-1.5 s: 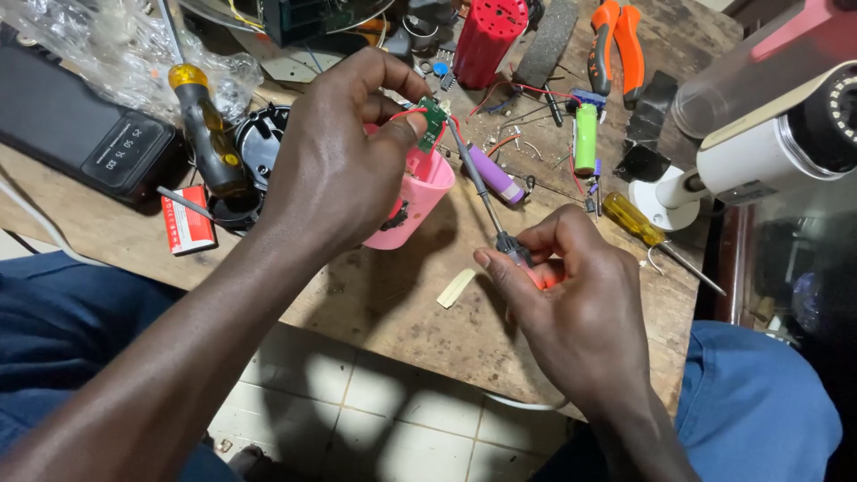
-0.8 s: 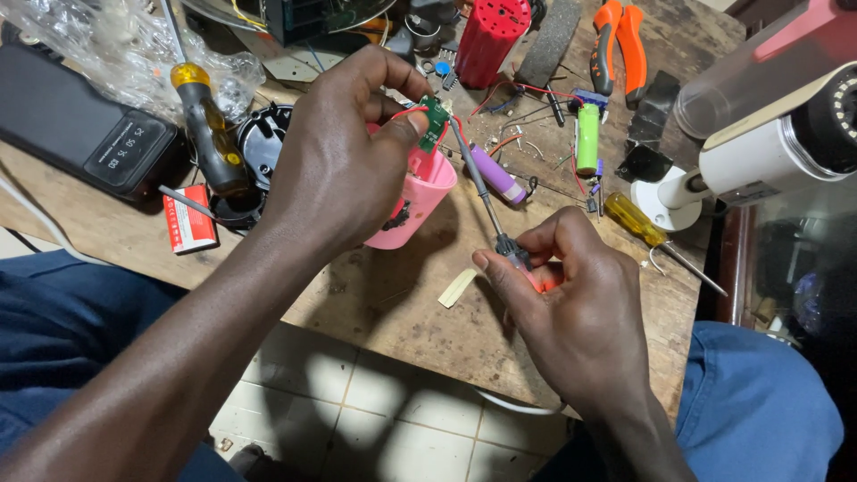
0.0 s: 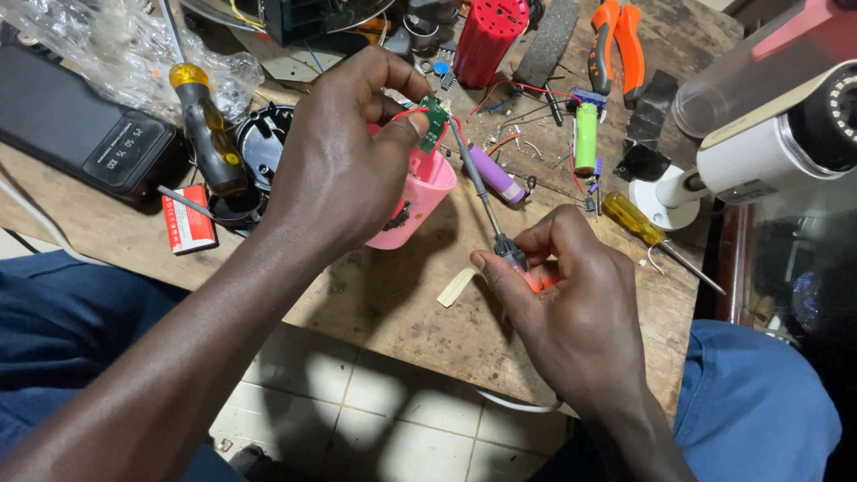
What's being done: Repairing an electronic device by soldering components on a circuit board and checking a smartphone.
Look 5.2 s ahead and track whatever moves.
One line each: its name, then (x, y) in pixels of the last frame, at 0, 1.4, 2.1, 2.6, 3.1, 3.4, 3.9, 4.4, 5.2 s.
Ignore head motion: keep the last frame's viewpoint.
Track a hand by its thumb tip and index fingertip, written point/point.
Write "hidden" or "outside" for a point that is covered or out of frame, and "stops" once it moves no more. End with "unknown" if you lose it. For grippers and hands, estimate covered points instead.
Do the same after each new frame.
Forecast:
soldering iron with orange handle: (506, 248) (518, 240) (498, 234) (494, 234) (492, 236) (500, 234) (501, 236) (505, 234) (510, 232)
small green circuit board: (431, 123) (419, 116) (416, 115) (420, 116) stops
left hand: (417, 117)/(427, 102) (397, 107)/(407, 91) (391, 111)/(413, 88) (395, 113)/(407, 103) (405, 118)/(417, 104) (398, 117)/(410, 102) (396, 116)/(412, 103) (401, 114)/(414, 101) (404, 113)/(416, 99)
right hand: (479, 260)/(528, 264) (500, 267)/(518, 242) (483, 251)/(484, 253) (480, 252)/(491, 242) (473, 255)/(488, 241) (485, 258)/(504, 236) (486, 259)/(500, 241) (489, 257)/(502, 238) (494, 254)/(504, 238)

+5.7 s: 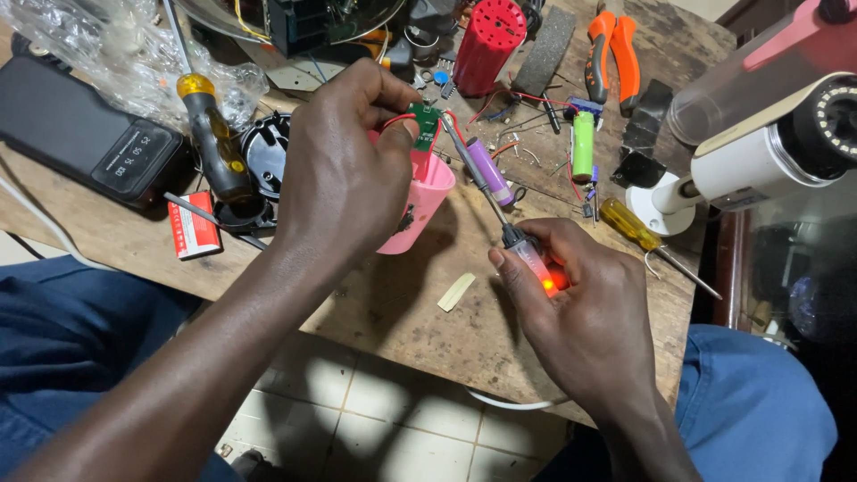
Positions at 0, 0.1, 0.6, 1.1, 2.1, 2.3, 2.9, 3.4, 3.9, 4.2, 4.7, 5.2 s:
soldering iron with orange handle: (513, 237) (512, 237) (512, 237) (511, 236) (511, 237) (509, 237) (510, 235) (508, 236) (517, 236) (518, 237) (516, 234) (541, 234)
left hand: (399, 121)/(414, 108) (400, 123)/(415, 111) (402, 124)/(414, 111) (400, 128)/(412, 115) (400, 127)/(409, 116) (402, 126)/(411, 115) (400, 126)/(409, 115) (400, 125)/(409, 116) (400, 123)/(412, 105) (397, 115)/(398, 102) (409, 121)/(409, 120) (408, 126)/(408, 125)
right hand: (496, 258)/(513, 238) (496, 257)/(510, 237) (497, 257)/(516, 236) (496, 258)/(518, 237) (493, 257)/(519, 239) (490, 257)/(504, 245) (491, 254)/(514, 235) (492, 256)/(514, 237) (500, 255)/(520, 243) (501, 256)/(522, 243) (499, 255)/(521, 240) (511, 250)/(535, 247)

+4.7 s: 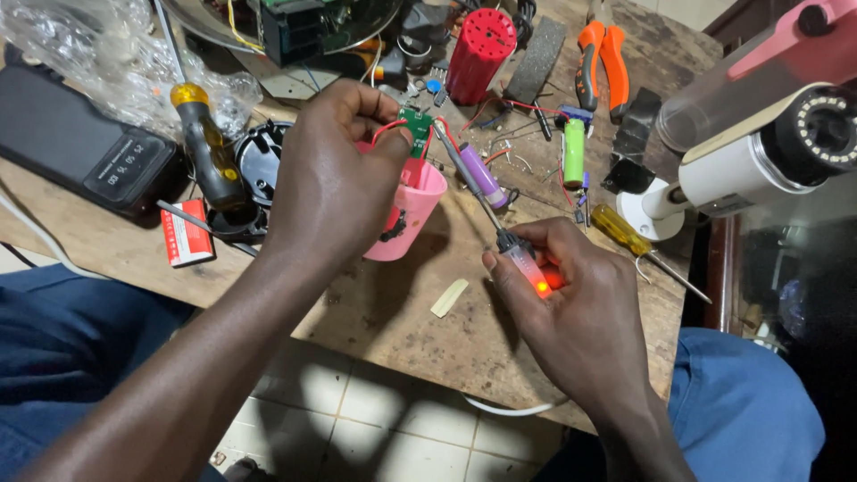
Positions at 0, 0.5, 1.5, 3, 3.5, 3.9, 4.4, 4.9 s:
soldering iron with orange handle: (508, 241) (531, 241) (593, 184) (519, 240) (514, 240) stops
small green circuit board: (415, 131) (417, 127) (446, 150) (421, 132) stops
purple cylindrical battery: (482, 178) (482, 178) (515, 201) (485, 184) stops
left hand: (400, 129)/(400, 128) (400, 135)/(400, 133) (431, 150)/(442, 137) (407, 131)/(412, 129) (408, 132)/(414, 122) (404, 136)/(412, 128) stops
right hand: (491, 262)/(512, 246) (502, 257)/(526, 253) (557, 200)/(593, 184) (497, 255)/(519, 258) (492, 253)/(515, 255) (486, 261)/(537, 279) (486, 257)/(526, 275) (485, 257)/(526, 275)

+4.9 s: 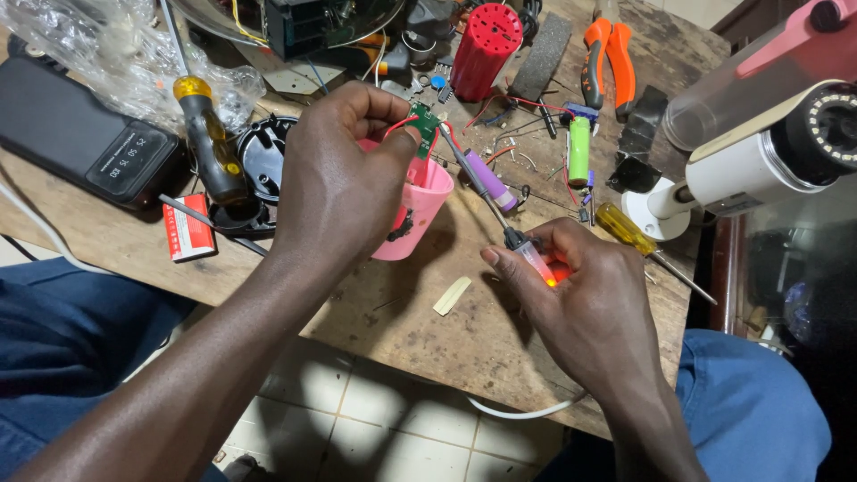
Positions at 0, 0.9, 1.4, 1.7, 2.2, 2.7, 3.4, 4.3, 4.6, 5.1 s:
left hand: (408, 129)/(416, 126) (409, 133)/(419, 131) (410, 141)/(418, 138) (410, 139)/(418, 137) (412, 139)/(417, 141) (417, 141)/(420, 138) (417, 146)/(423, 139) (424, 146)/(427, 138) (422, 148)/(426, 142) (410, 136)/(418, 132)
right hand: (488, 255)/(530, 273) (486, 256)/(519, 265) (479, 256)/(512, 280) (475, 256)/(511, 278) (478, 256)/(512, 277) (476, 256)/(509, 283) (478, 256)/(515, 283) (474, 260)/(498, 276) (478, 258)/(512, 281) (477, 259)/(511, 286)

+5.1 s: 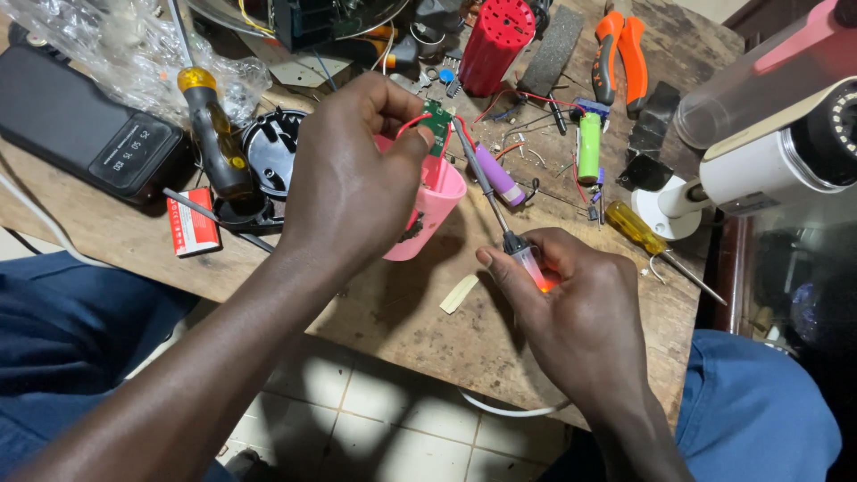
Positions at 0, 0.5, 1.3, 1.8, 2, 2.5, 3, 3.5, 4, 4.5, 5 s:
right hand: (484, 256)/(518, 285) (487, 258)/(517, 277) (490, 257)/(523, 273) (487, 259)/(509, 282) (490, 257)/(520, 275) (486, 259)/(508, 280) (488, 254)/(521, 268) (481, 257)/(493, 291) (480, 256)/(488, 279) (485, 250)/(492, 296) (509, 242)/(491, 280)

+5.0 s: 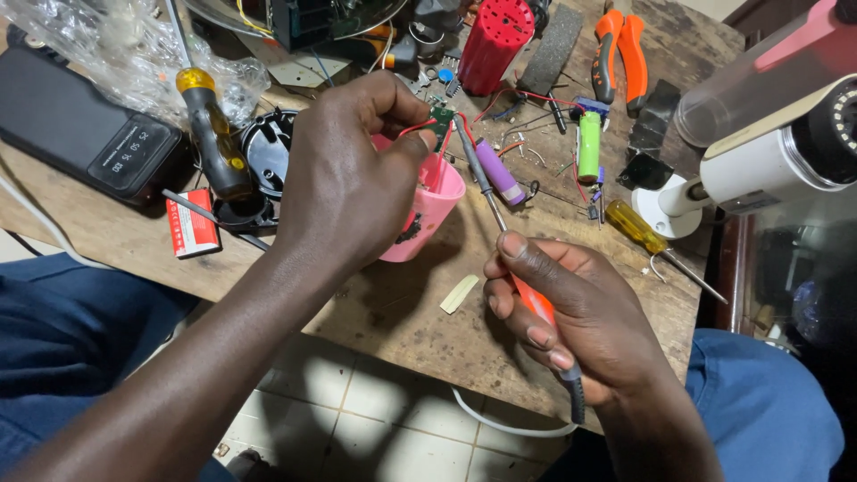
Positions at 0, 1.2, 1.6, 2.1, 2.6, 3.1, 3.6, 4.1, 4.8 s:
soldering iron with orange handle: (509, 244) (509, 248) (509, 245) (522, 239) (527, 239) (527, 239) (527, 238) (521, 240) (534, 238)
left hand: (422, 133)/(428, 134) (427, 145)/(436, 141) (424, 139)/(430, 140) (416, 130)/(421, 128) (405, 129)/(416, 100) (402, 131)/(421, 105) (406, 132)/(422, 107) (413, 133)/(430, 111) (426, 128)/(433, 124)
right hand: (509, 240)/(491, 278) (480, 256)/(489, 286) (480, 259)/(503, 280) (491, 255)/(530, 249) (497, 258)/(538, 252) (499, 254)/(536, 255) (498, 254)/(533, 255) (494, 255)/(524, 257) (506, 253)/(529, 259)

